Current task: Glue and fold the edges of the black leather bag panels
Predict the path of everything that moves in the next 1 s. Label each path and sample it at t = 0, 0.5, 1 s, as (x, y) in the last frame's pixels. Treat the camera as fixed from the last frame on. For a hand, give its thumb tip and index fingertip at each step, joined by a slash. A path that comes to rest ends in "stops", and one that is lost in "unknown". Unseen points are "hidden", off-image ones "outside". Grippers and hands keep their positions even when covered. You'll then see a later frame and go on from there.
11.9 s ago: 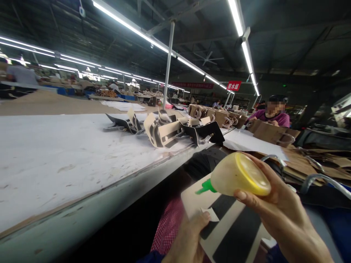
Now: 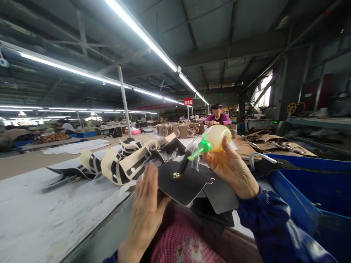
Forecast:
yellow glue bottle with green nozzle: (214, 140) (190, 131) (211, 156)
black leather bag panel with gold clasp: (184, 180) (148, 185) (154, 175)
left hand: (166, 191)/(147, 167) (178, 183)/(183, 180) (153, 190)/(157, 185)
right hand: (225, 136)/(211, 132) (205, 126)/(185, 125) (221, 154)/(200, 151)

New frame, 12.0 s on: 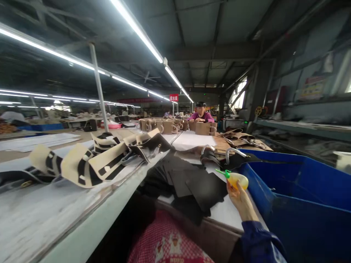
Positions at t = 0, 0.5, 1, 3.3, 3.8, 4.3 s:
yellow glue bottle with green nozzle: (236, 180) (221, 171) (209, 157) hidden (165, 187) (172, 185)
black leather bag panels with beige backing and handles: (207, 156) (207, 156) (206, 149) (192, 215) (185, 230) (178, 245)
right hand: (239, 178)/(235, 177) (223, 169)/(220, 168) (211, 155)/(209, 156) unknown

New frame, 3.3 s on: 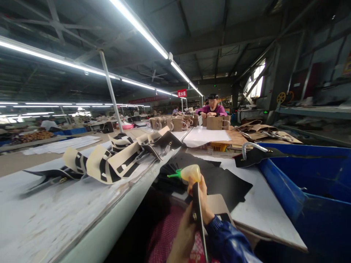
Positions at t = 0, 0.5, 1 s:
black leather bag panels with beige backing and handles: (207, 216) (201, 230) (194, 244)

